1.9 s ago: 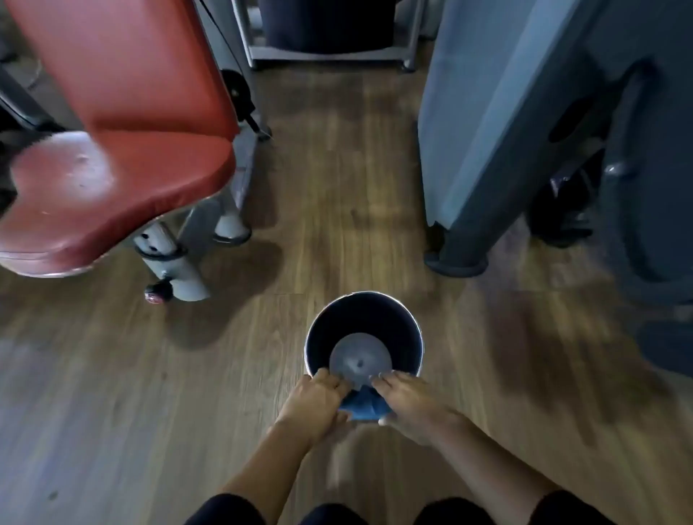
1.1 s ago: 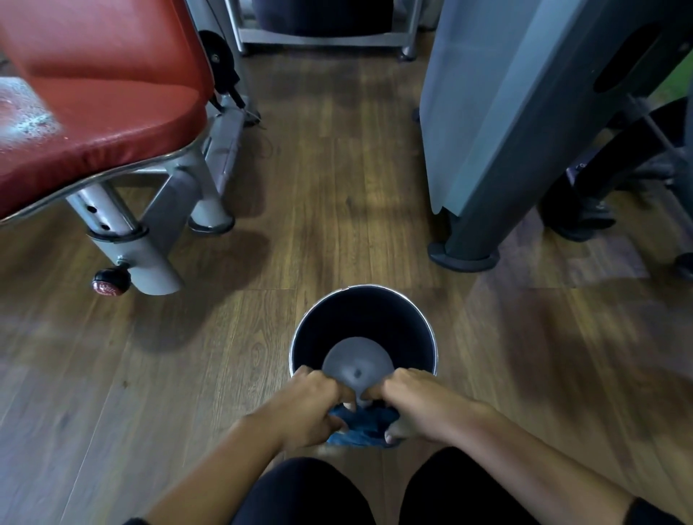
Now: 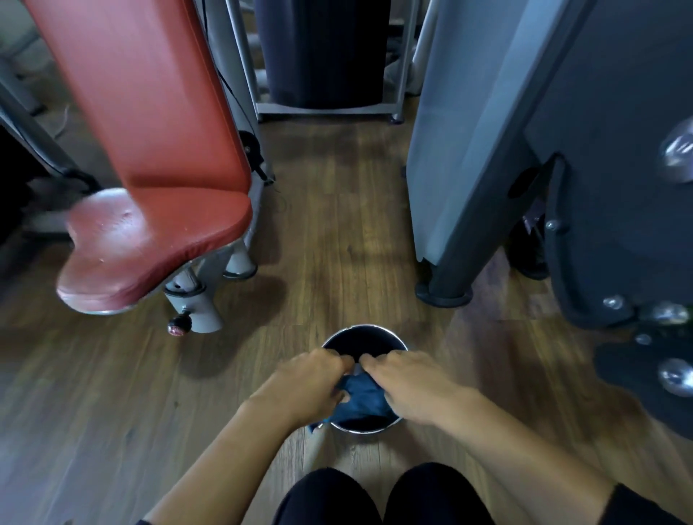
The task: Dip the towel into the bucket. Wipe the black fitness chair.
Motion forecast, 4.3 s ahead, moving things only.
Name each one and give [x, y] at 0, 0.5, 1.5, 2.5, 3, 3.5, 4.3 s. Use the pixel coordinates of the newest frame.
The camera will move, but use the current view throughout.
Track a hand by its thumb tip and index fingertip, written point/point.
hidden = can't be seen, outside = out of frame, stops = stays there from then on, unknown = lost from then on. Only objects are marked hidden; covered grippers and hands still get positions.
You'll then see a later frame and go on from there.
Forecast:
blue towel: [361, 398] [586, 433] hidden outside outside outside outside
left hand: [347, 391]/[350, 375] [530, 396]/[522, 330] unknown
right hand: [381, 379]/[363, 360] outside/[637, 376] unknown

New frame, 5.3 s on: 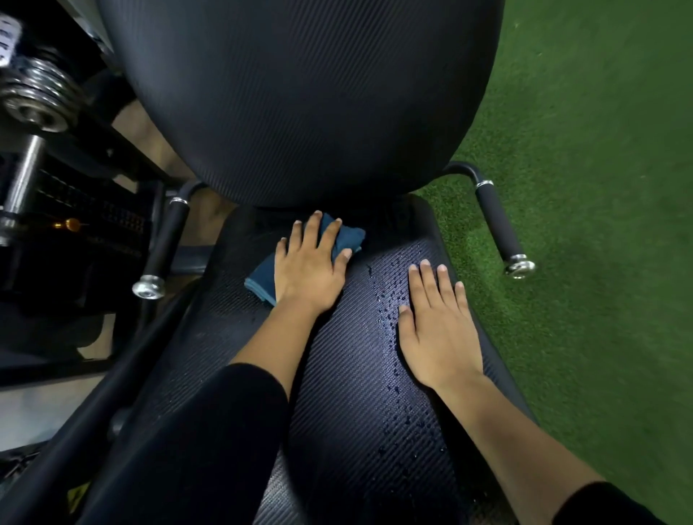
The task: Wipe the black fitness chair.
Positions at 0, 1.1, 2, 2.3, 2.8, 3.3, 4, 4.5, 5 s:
blue towel: [305, 262] [223, 261] [303, 255] [391, 245] [296, 259] [403, 277] [408, 312] [362, 321] [198, 314]
left hand: [346, 250]/[334, 220] [249, 235]/[233, 219] [328, 242]/[322, 224] [420, 241]/[423, 219] [316, 249]/[314, 222] [423, 279]/[445, 260] [431, 306]/[453, 287] [387, 318]/[400, 289] [219, 297]/[223, 267]
right hand: [406, 303]/[416, 263] [395, 308]/[400, 268] [412, 316]/[425, 276] [419, 322]/[433, 284] [426, 328]/[439, 281] [446, 344]/[466, 295] [467, 367]/[492, 315] [469, 363]/[484, 310] [348, 317]/[364, 266]

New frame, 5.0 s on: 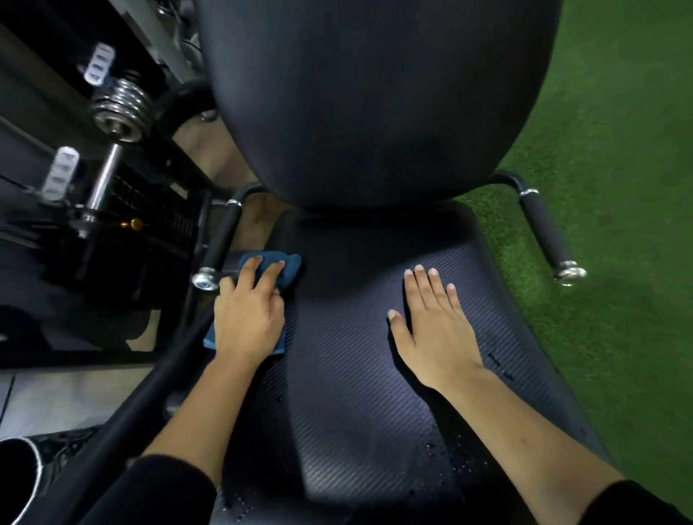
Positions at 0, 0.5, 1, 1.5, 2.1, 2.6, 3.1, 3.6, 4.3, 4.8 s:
blue towel: [252, 303] [270, 249] [292, 247] [388, 250] [397, 254] [418, 262] [439, 265] [308, 282] [267, 252] [256, 274]
left hand: [272, 288]/[276, 261] [294, 230]/[289, 210] [318, 225]/[306, 207] [419, 248]/[416, 218] [430, 248]/[428, 222] [451, 255]/[449, 232] [478, 262]/[482, 240] [328, 279]/[337, 252] [285, 234]/[281, 213] [270, 252]/[264, 230]
right hand: [398, 310]/[411, 265] [368, 291]/[386, 252] [401, 283]/[421, 244] [440, 296]/[460, 257] [483, 317]/[505, 277] [497, 330]/[518, 287] [506, 337]/[524, 293] [422, 298]/[442, 257] [348, 299]/[367, 260] [298, 283]/[315, 249]

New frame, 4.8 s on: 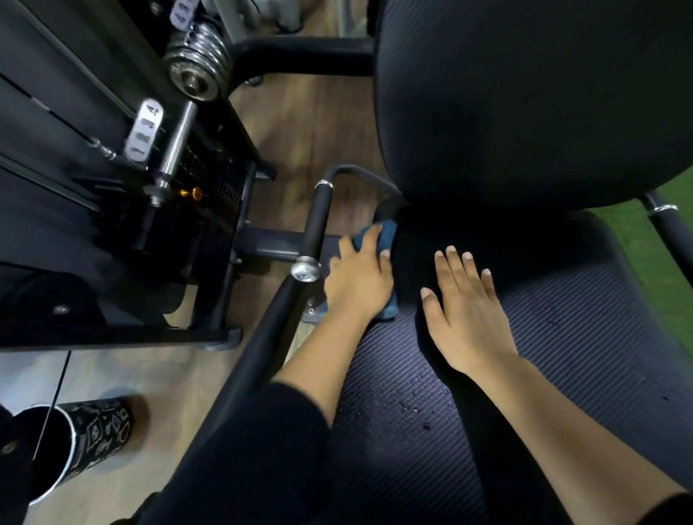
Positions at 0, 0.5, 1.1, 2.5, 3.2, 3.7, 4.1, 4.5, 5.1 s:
blue towel: [363, 271] [355, 290] [309, 435] [291, 515] outside outside outside outside [677, 498]
left hand: [384, 247]/[374, 221] [378, 276]/[368, 243] [344, 426]/[342, 380] [324, 499]/[319, 449] outside/[350, 502] outside [511, 516]/[482, 462] outside outside
right hand: [426, 289]/[440, 250] [438, 317]/[456, 274] [487, 416]/[499, 349] outside/[541, 446] outside/[573, 512] outside outside outside outside

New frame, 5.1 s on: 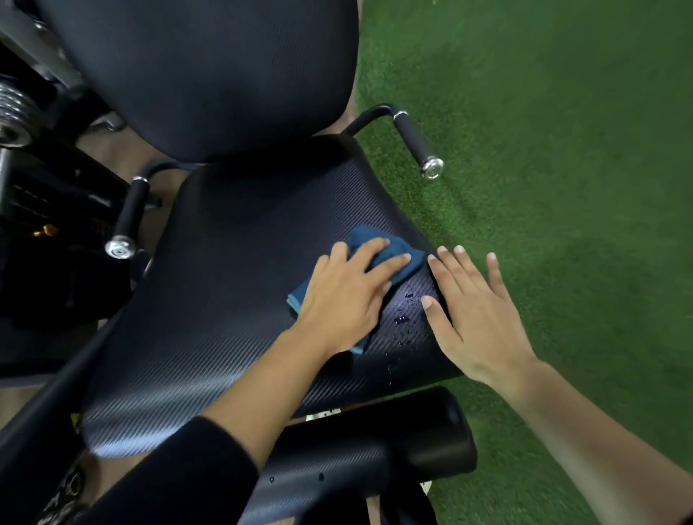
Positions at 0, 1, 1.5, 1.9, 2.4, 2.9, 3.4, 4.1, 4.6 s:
blue towel: [355, 287] [233, 223] [300, 195] [335, 181] [350, 166] [357, 229] [341, 255] [373, 217] [461, 315]
left hand: [388, 278]/[404, 254] [248, 204]/[245, 183] [320, 178]/[324, 159] [362, 176]/[374, 164] [390, 156]/[388, 162] [389, 228]/[404, 218] [279, 220]/[289, 200] [288, 218]/[287, 198] [290, 239]/[287, 210]
right hand: [425, 295]/[435, 258] [356, 226]/[376, 196] [367, 224]/[388, 197] [382, 233]/[411, 208] [390, 234]/[421, 215] [425, 245]/[441, 228] [335, 231]/[364, 203] [345, 196]/[388, 175] [427, 292]/[462, 267]

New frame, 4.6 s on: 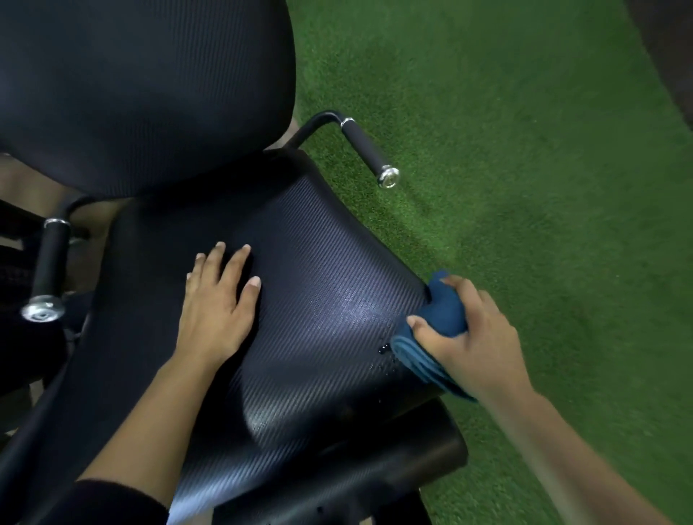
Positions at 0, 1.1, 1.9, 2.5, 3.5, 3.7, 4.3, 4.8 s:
blue towel: [444, 336] [395, 368] [367, 384] [270, 423] [303, 284] [272, 276] [264, 239] [272, 216]
left hand: [253, 278]/[243, 245] [247, 524]/[174, 417] outside/[85, 466] outside/[63, 466] [126, 335]/[113, 298] [149, 295]/[139, 262] [158, 258]/[140, 235] [153, 259]/[125, 234]
right hand: [408, 318]/[436, 284] [397, 452]/[349, 362] [361, 455]/[327, 380] [270, 495]/[242, 416] [268, 287]/[281, 245] [240, 289]/[246, 256] [231, 248]/[239, 218] [242, 216]/[255, 178]

